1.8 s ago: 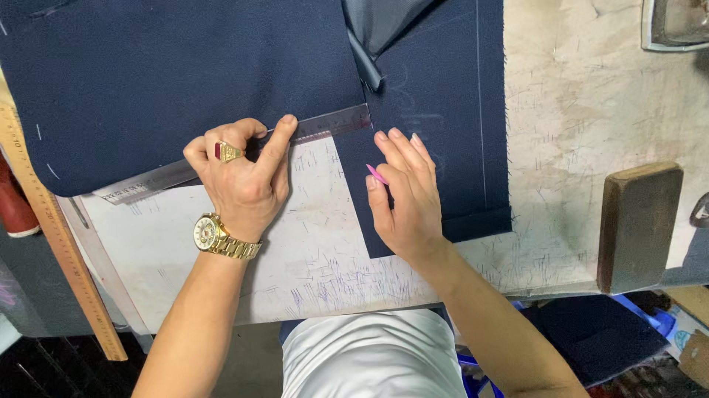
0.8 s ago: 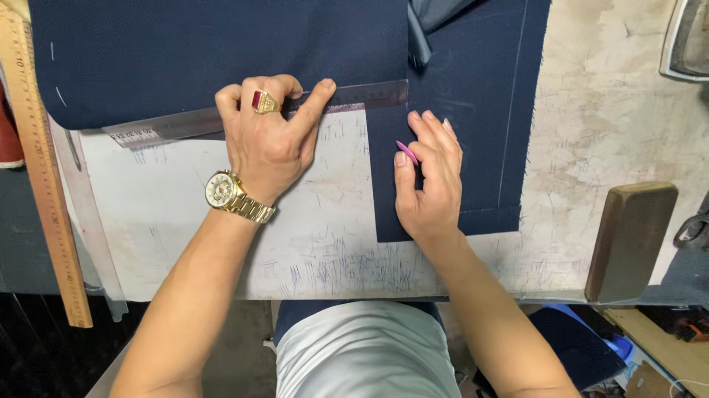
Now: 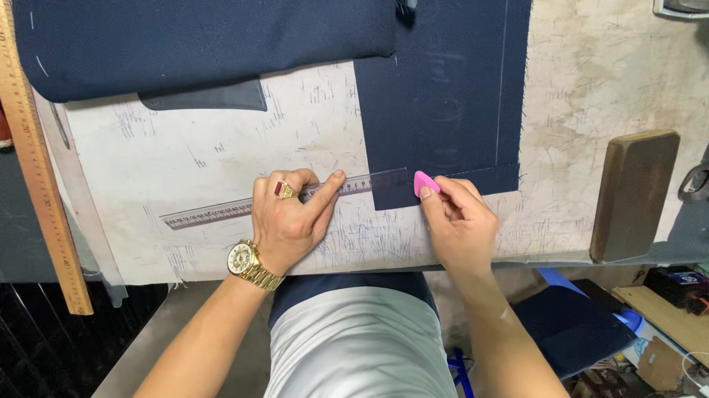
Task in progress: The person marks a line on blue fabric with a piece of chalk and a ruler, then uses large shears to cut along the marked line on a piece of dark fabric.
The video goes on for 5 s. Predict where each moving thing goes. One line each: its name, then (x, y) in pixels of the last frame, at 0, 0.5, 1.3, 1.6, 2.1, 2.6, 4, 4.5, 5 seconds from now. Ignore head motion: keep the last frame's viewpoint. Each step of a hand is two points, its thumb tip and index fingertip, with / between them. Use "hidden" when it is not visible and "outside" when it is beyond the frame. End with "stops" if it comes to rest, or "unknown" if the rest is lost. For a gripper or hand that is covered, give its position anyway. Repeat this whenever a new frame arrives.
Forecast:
clear plastic ruler: (285, 199) (288, 198) (290, 200) (369, 195) (395, 181) (398, 171) (394, 172) stops
pink tailor's chalk: (425, 184) (423, 181) (418, 180) (458, 205) (428, 235) (424, 239) (462, 168) (402, 61) (407, 145)
left hand: (334, 192)/(341, 176) (336, 189)/(345, 175) (337, 189)/(346, 176) (361, 180)/(356, 130) (404, 180)/(400, 125) (406, 168)/(403, 114) (403, 168)/(399, 115) stops
right hand: (425, 189)/(430, 177) (427, 189)/(432, 177) (417, 183)/(419, 179) (461, 209)/(455, 210) (422, 235)/(422, 230) (416, 240)/(417, 239) (456, 173)/(455, 165) (402, 65)/(402, 55) (405, 155)/(405, 153)

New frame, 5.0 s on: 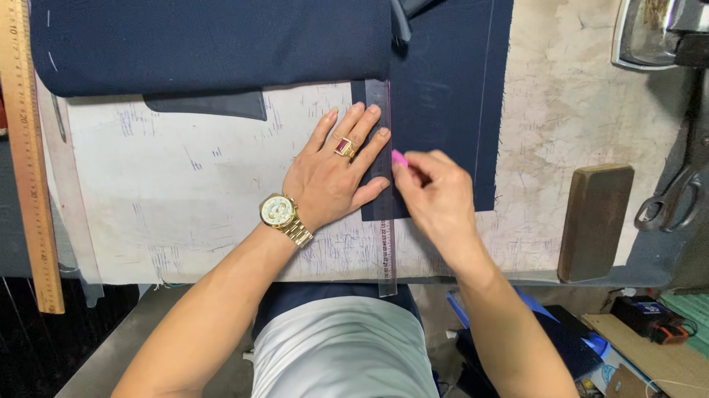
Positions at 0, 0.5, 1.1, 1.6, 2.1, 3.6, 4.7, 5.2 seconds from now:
clear plastic ruler: (382, 187) (323, 190) (377, 248) (384, 252) (385, 253) (385, 199) (410, 226) (407, 224)
pink tailor's chalk: (399, 159) (446, 267) (440, 225) (412, 210) (406, 214) (482, 248) (429, 261) (439, 254)
left hand: (390, 178)/(389, 131) (337, 208)/(326, 188) (385, 259)/(372, 247) (390, 263)/(377, 252) (390, 262)/(377, 251) (383, 207)/(400, 198) (388, 223)/(424, 212) (385, 223)/(422, 210)
right hand: (397, 168)/(397, 166) (446, 270)/(443, 267) (446, 220)/(443, 221) (420, 202)/(417, 193) (414, 203)/(409, 193) (444, 248)/(440, 246) (398, 252)/(402, 249) (410, 246)/(411, 243)

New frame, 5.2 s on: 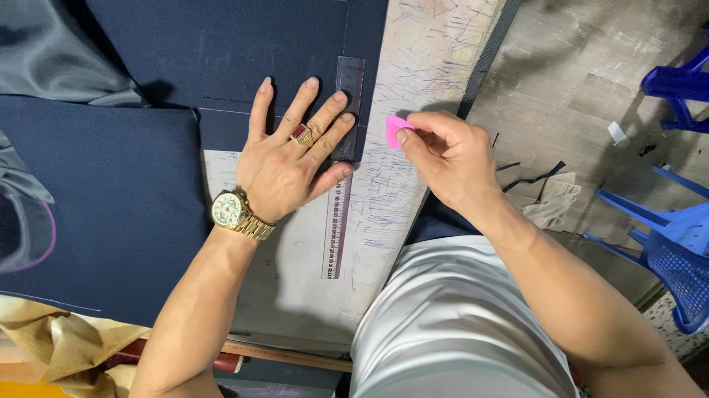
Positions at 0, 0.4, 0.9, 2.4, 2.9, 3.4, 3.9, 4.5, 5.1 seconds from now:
clear plastic ruler: (342, 168) (340, 168) (338, 169) (325, 180) (265, 276) (293, 326) (293, 326) (318, 320) outside
pink tailor's chalk: (398, 130) (387, 117) (391, 112) (356, 179) outside outside outside stops
navy jacket piece with satin lining: (133, 122) (133, 122) (133, 122) (133, 122) (133, 122) (133, 122) (133, 122) (133, 122) (93, 160)
left hand: (356, 165)/(354, 116) (354, 163)/(353, 115) (352, 163)/(352, 116) (346, 163)/(346, 118) (298, 289)/(280, 270) (470, 138)/(463, 130) (374, 225)/(384, 221) (338, 299)/(335, 317) (133, 371)/(124, 366)
right hand: (400, 134)/(400, 129) (389, 120)/(386, 115) (394, 115)/(390, 112) (360, 178)/(364, 192) outside outside (456, 158)/(439, 162) (175, 99)/(150, 90) outside

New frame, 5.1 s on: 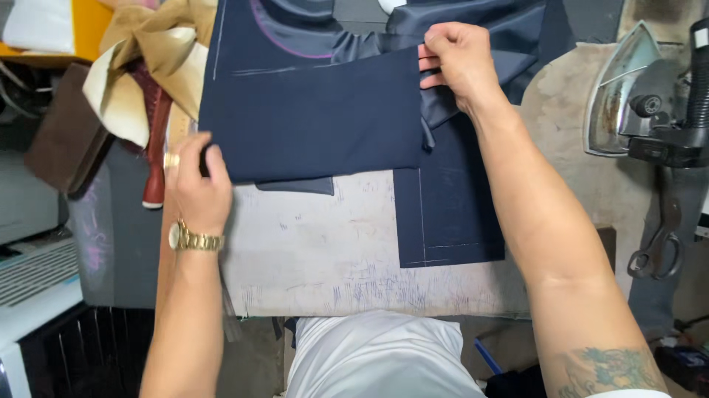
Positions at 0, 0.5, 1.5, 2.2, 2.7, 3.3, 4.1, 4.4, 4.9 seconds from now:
navy jacket piece with satin lining: (360, 94) (377, 103) (364, 167) (361, 172) (362, 170) (362, 164) stops
left hand: (207, 146)/(210, 137) (255, 124)/(253, 115) (239, 255)/(223, 246) (245, 251)/(232, 271) (241, 247)/(226, 253) (296, 199)/(287, 176) (293, 235)/(290, 223) (388, 272)/(401, 263) (407, 278)/(418, 271)
right hand: (429, 37)/(420, 40) (421, 75)/(429, 57) (431, 263)/(434, 255) (423, 263)/(431, 259) (432, 288)/(432, 287) (400, 248)/(404, 235) (433, 301)/(433, 295) (436, 297)/(437, 291) (440, 306)/(439, 293)

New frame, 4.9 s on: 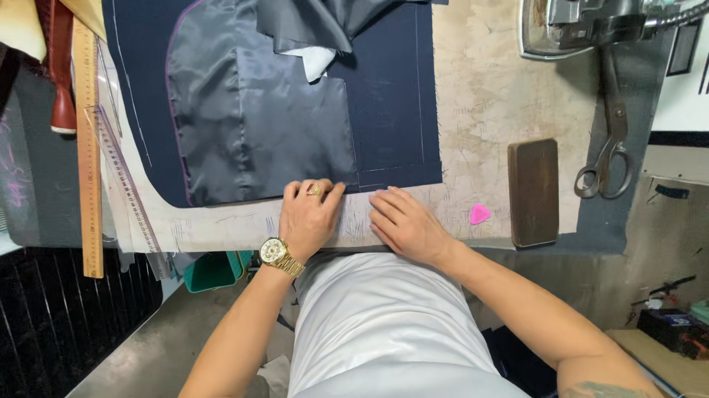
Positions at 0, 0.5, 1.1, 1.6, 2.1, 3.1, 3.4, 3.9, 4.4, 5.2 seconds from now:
navy jacket piece with satin lining: (282, 88) (282, 88) (282, 88) (293, 25) (296, 44) (308, 28) (291, 25) (274, 39) stops
left hand: (334, 197)/(343, 186) (292, 112)/(291, 95) (288, 66)/(289, 48) outside (399, 169)/(401, 156) (335, 29)/(343, 6) (276, 53)/(282, 39) (300, 75)/(303, 40) (320, 101)/(327, 72) (324, 109)/(334, 92)
right hand: (368, 222)/(367, 210) (337, 129)/(330, 119) (332, 134)/(333, 114) (383, 117)/(381, 107) (411, 123)/(404, 120) (404, 156)/(425, 135) (435, 110)/(449, 93) (379, 62)/(385, 38) (337, 114)/(338, 105) (351, 93)/(354, 101)

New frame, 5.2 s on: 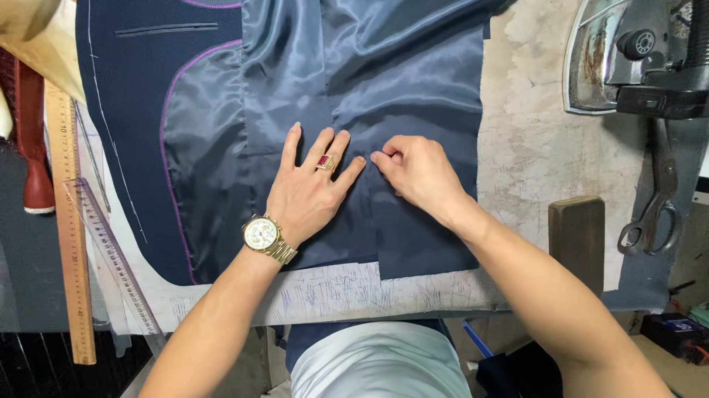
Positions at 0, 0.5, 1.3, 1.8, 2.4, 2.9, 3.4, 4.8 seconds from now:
pink tailor's chalk: (519, 277) (519, 277) (519, 277) (519, 277) (519, 277) (519, 277) (516, 281) (291, 100)
left hand: (349, 177)/(360, 159) (352, 176)/(361, 159) (374, 192)/(364, 159) (374, 193)/(364, 158) (324, 129)/(338, 115) (293, 153)/(296, 143) (347, 247)/(355, 241) (290, 107)/(300, 115)
right hand: (379, 158)/(382, 165) (378, 162)/(384, 164) (388, 229)/(389, 239) (395, 219)/(402, 200) (391, 179)/(398, 163) (409, 192)/(417, 181) (513, 293)/(518, 277) (335, 149)/(338, 151)

